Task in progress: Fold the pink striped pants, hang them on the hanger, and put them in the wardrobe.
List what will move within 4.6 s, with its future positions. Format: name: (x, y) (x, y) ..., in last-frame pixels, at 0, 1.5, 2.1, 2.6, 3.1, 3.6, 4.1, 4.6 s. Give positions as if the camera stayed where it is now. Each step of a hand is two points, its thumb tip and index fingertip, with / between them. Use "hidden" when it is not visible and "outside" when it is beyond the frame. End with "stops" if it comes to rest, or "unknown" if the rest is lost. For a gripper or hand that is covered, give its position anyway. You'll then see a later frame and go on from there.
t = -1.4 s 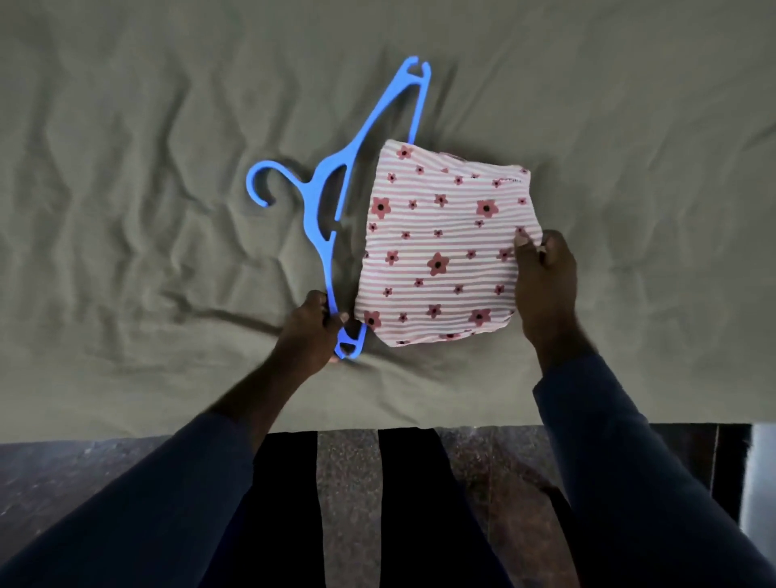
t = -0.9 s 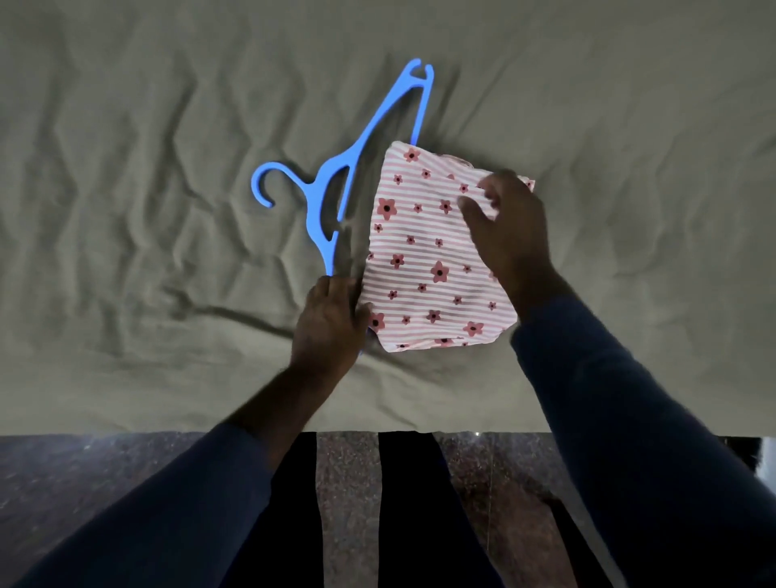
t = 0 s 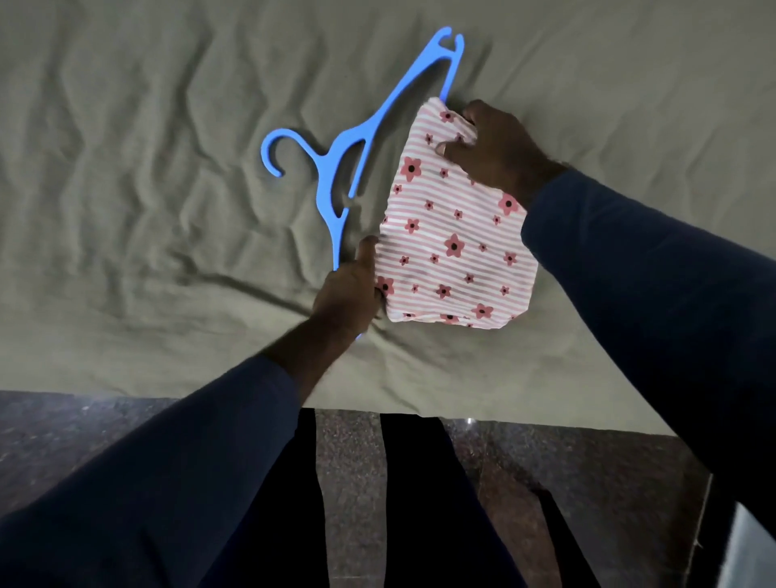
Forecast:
pink striped floral pants: (455, 230) outside hidden hidden outside hidden hidden hidden

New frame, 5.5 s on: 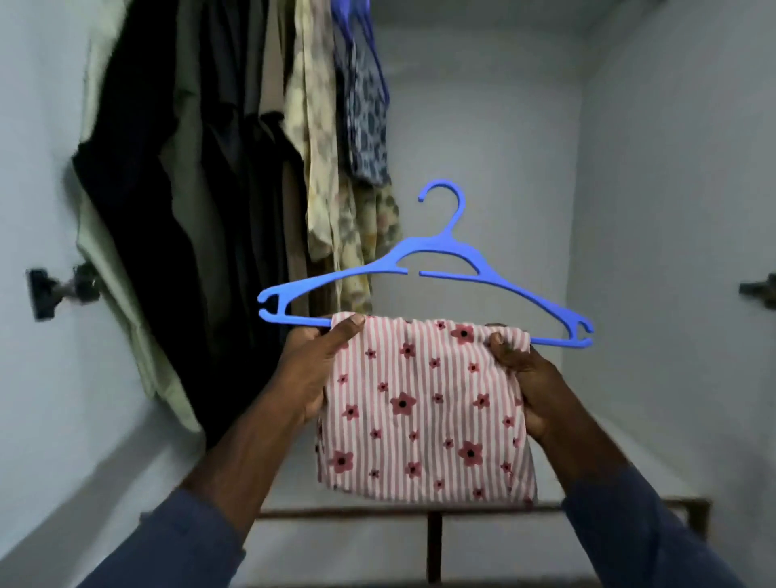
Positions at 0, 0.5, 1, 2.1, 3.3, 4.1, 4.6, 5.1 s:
pink striped floral pants: (424, 409) (409, 239) (389, 185) (359, 117) (365, 129) (367, 126) (363, 132) (364, 132)
blue plastic hanger: (436, 252) (433, 109) (403, 75) (381, 9) (382, 26) stops
left hand: (360, 322)/(362, 321) (401, 123)/(394, 135) (393, 85)/(390, 92) (397, 24)/(394, 28) (379, 123)/(360, 93) (381, 149)/(363, 137) (388, 84)/(360, 59) (371, 88)/(361, 66)
right hand: (490, 342)/(482, 337) (462, 184)/(447, 192) (428, 142)/(424, 160) (402, 90)/(402, 98) (403, 131)/(392, 136) (398, 167)/(389, 169) (392, 102)/(396, 83) (392, 92)/(381, 87)

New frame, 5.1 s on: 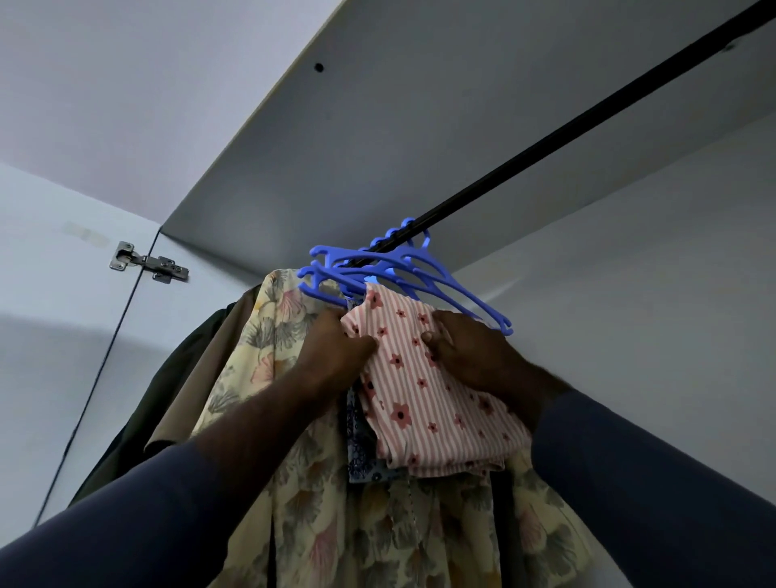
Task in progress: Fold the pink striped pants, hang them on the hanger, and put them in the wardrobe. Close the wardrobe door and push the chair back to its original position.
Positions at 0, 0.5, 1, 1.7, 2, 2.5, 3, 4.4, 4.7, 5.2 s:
pink striped floral pants: (430, 386) (431, 372) (424, 364) stops
left hand: (373, 340)/(356, 320) (381, 447)/(361, 414) (355, 560)/(337, 586) unknown
right hand: (422, 328)/(429, 323) (409, 444)/(413, 411) (403, 546)/(421, 514) unknown

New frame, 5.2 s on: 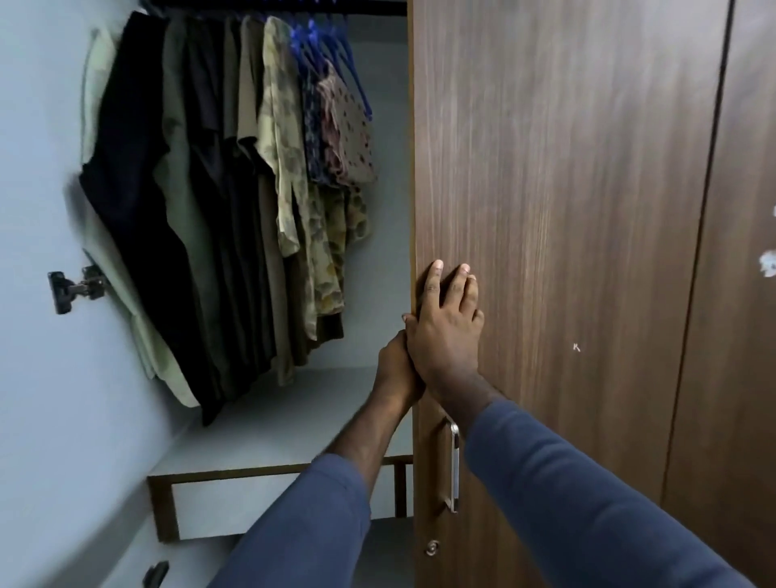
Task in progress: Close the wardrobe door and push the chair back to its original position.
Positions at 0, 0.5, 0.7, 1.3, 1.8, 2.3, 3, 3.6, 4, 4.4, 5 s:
wooden wardrobe door with K mark: (555, 291) (546, 298) (542, 307) (540, 310) (551, 308) stops
wooden wardrobe door with handle and knob: (39, 339) (39, 339) (39, 339) (39, 339) (39, 339) (39, 339) outside outside outside (221, 302) (240, 305)
left hand: (413, 328)/(434, 329) (412, 325)/(413, 326) (413, 325)/(412, 325) (404, 322)/(420, 329) (368, 357)/(367, 341) (67, 393)/(79, 362) unknown
right hand: (407, 312)/(442, 261) (406, 310)/(417, 264) (405, 310)/(416, 267) (411, 322)/(410, 278) (375, 372)/(373, 337) (106, 419)/(82, 393) unknown

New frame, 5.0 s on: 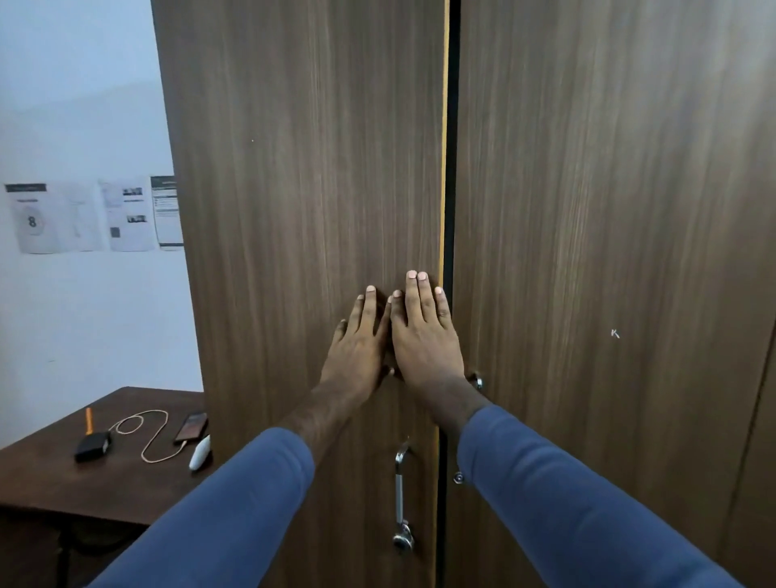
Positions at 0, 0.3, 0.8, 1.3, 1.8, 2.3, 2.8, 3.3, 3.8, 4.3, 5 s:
wooden wardrobe door with handle and knob: (315, 279) (315, 286) (313, 293) (312, 308) (318, 336) (321, 357) (317, 366) (334, 462) (334, 462) (334, 462) hidden
left hand: (391, 362)/(386, 293) (398, 342)/(398, 290) (403, 344)/(405, 292) (410, 338)/(409, 291) (417, 395)/(403, 379) (424, 412)/(419, 422) (429, 416)/(419, 425) (430, 533)/(417, 505) outside outside unknown
right hand: (395, 342)/(399, 283) (406, 327)/(412, 280) (413, 338)/(418, 287) (419, 328)/(419, 287) (477, 406)/(473, 396) (479, 408)/(473, 415) (476, 412)/(474, 422) (445, 517)/(457, 497) outside outside unknown

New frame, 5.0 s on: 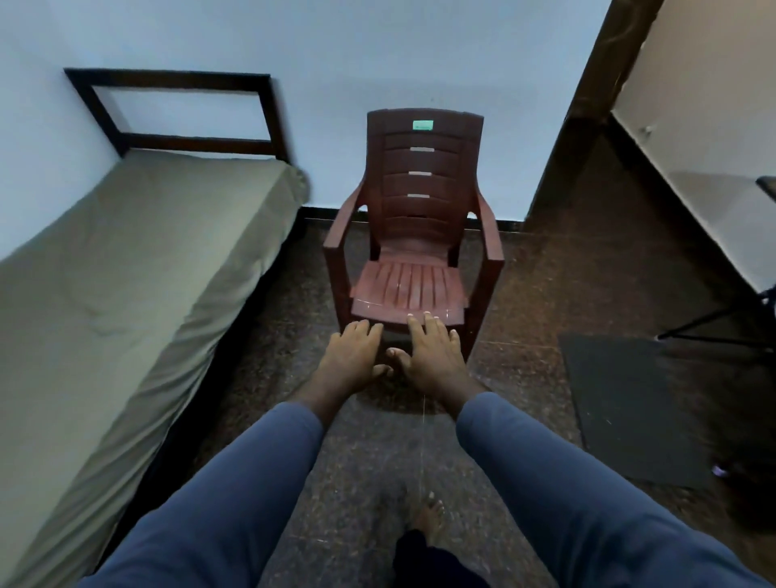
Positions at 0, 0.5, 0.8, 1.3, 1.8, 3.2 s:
maroon plastic chair: (415, 242) (415, 242) (415, 242) (411, 253) (415, 228) (419, 191)
left hand: (389, 366)/(379, 324) (400, 305)/(396, 263) (393, 284)/(392, 245) (396, 319)/(402, 301) (403, 281)/(407, 265) (406, 233)/(412, 218)
right hand: (394, 348)/(412, 312) (431, 297)/(443, 262) (424, 279)/(433, 248) (410, 325)/(411, 301) (415, 287)/(412, 266) (422, 234)/(417, 219)

